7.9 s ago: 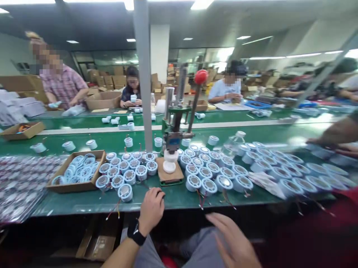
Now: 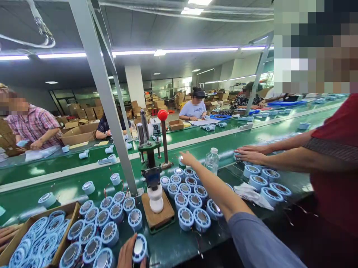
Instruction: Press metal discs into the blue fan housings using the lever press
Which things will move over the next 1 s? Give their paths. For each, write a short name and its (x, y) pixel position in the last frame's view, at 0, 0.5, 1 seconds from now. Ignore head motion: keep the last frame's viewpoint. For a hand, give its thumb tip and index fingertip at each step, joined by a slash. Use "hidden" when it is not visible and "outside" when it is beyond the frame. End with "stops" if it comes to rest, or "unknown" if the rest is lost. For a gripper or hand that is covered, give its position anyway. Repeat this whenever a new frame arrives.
blue fan housing: (182, 160) (186, 172) (192, 191)
blue fan housing with metal disc: (139, 248) (140, 247) outside
left hand: (137, 251)/(137, 235) (140, 256)/(139, 236) outside/(141, 256)

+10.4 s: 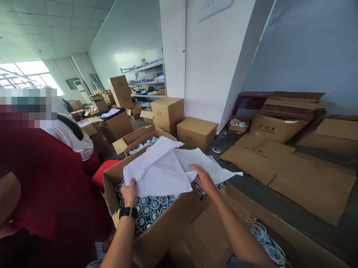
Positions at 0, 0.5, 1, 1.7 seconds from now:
large white paper sheet: (157, 170) (148, 171) (140, 173) (146, 174)
white paper sheet: (208, 167) (207, 173) (206, 179) (206, 179)

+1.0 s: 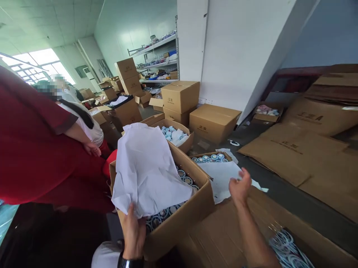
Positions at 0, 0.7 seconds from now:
left hand: (132, 201)/(128, 192) (145, 210)/(150, 207)
right hand: (229, 171)/(237, 163) (145, 183)/(144, 174)

